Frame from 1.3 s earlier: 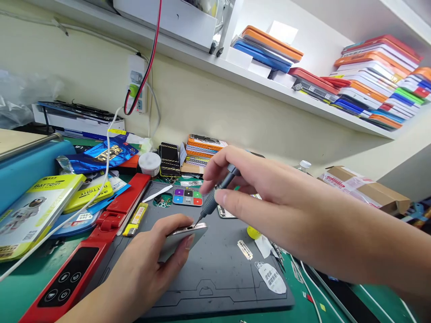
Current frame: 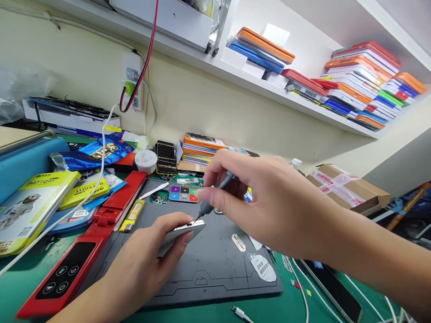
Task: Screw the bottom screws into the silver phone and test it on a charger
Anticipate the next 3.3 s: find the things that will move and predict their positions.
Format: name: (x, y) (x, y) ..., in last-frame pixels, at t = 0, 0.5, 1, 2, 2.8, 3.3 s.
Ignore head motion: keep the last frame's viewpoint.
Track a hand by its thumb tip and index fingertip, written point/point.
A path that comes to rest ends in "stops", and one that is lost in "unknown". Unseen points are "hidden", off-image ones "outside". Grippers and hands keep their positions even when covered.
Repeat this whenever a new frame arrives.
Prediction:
right hand: (205, 190)/(213, 188) (211, 184)/(206, 182) (205, 188)/(216, 181) (206, 187)/(209, 184) (209, 180)/(210, 183) (193, 187)/(208, 190)

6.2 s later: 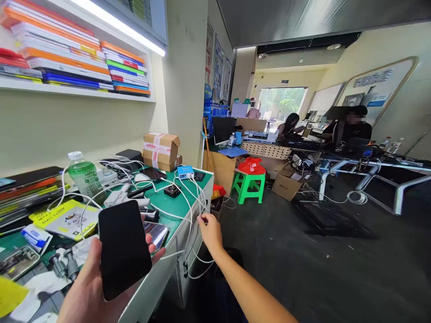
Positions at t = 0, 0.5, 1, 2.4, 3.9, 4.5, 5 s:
silver phone: hidden (137, 226) (129, 223) (111, 216) (116, 216) stops
white charging cable: (201, 218) (236, 217) (207, 226) (134, 238) (158, 256) stops
right hand: (200, 217)/(199, 218) (239, 221)/(229, 208) (186, 269)/(196, 242) (126, 232)/(125, 246) (157, 196)/(161, 209) stops

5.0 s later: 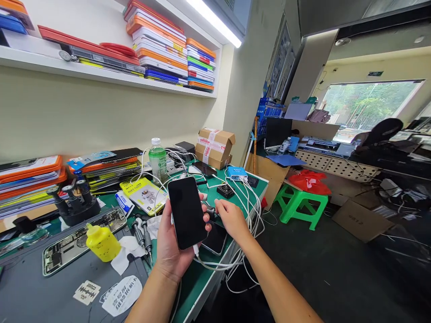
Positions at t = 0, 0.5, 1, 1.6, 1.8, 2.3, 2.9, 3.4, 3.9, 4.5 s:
white charging cable: (217, 265) (218, 265) (221, 268) (217, 245) (215, 246) (214, 251) (212, 256) (212, 258) stops
left hand: (173, 199)/(201, 195) (173, 199)/(202, 195) (174, 203)/(199, 197) (179, 206)/(199, 195) (181, 208)/(200, 197) (175, 205)/(201, 197) stops
right hand: (216, 200)/(218, 214) (215, 200)/(218, 214) (217, 201)/(218, 215) (218, 225)/(216, 241) (215, 226)/(212, 245) (212, 223)/(210, 241) (211, 227)/(213, 247) (210, 228)/(211, 249) (210, 230)/(211, 249) (211, 229)/(208, 248)

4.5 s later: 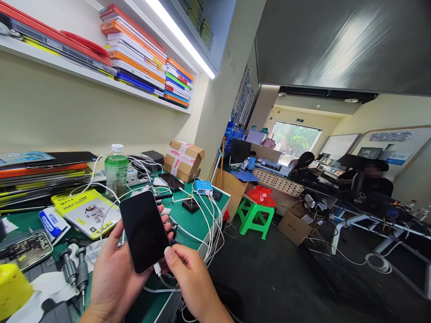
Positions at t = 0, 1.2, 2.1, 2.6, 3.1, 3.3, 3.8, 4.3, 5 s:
silver phone: (145, 231) (147, 232) (145, 233) (141, 232) (139, 233) (138, 233) (137, 231) (138, 231) (131, 230)
white charging cable: (164, 282) (176, 291) (177, 290) (176, 291) (174, 290) (174, 290) (174, 289) (155, 285) (148, 265)
left hand: (132, 222)/(156, 211) (135, 219)/(159, 211) (134, 219)/(157, 210) (128, 220)/(154, 210) (125, 221)/(150, 210) (125, 220)/(151, 210) (124, 219)/(150, 209) (118, 219)/(149, 208) (104, 222)/(143, 206)
right hand: (168, 246)/(163, 268) (209, 192)/(205, 188) (210, 195)/(205, 187) (210, 195)/(205, 189) (209, 194)/(205, 188) (209, 194)/(205, 190) (210, 194)/(205, 188) (164, 258)/(166, 264) (143, 263)/(144, 274)

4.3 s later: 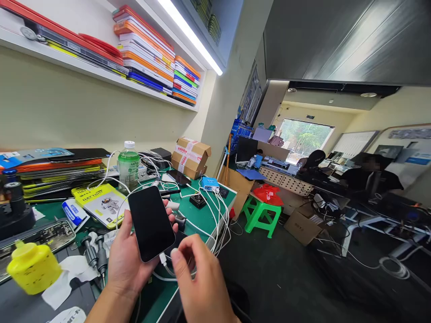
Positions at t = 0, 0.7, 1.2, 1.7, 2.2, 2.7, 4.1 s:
silver phone: (152, 223) (145, 221) (122, 220) (129, 220) (128, 219) (125, 218) (144, 223)
white charging cable: (170, 272) (162, 254) (149, 264) (166, 281) (150, 252) (151, 246) (158, 277)
left hand: (134, 211)/(161, 202) (121, 213)/(155, 200) (94, 214)/(137, 198) (98, 215)/(139, 197) (99, 213)/(139, 197) (93, 212)/(139, 195) (129, 208)/(157, 202)
right hand: (177, 248)/(179, 254) (158, 252)/(158, 262) (154, 255)/(151, 264) (177, 229)/(171, 258) (147, 247)/(138, 265) (146, 242)/(135, 260) (169, 233)/(149, 246)

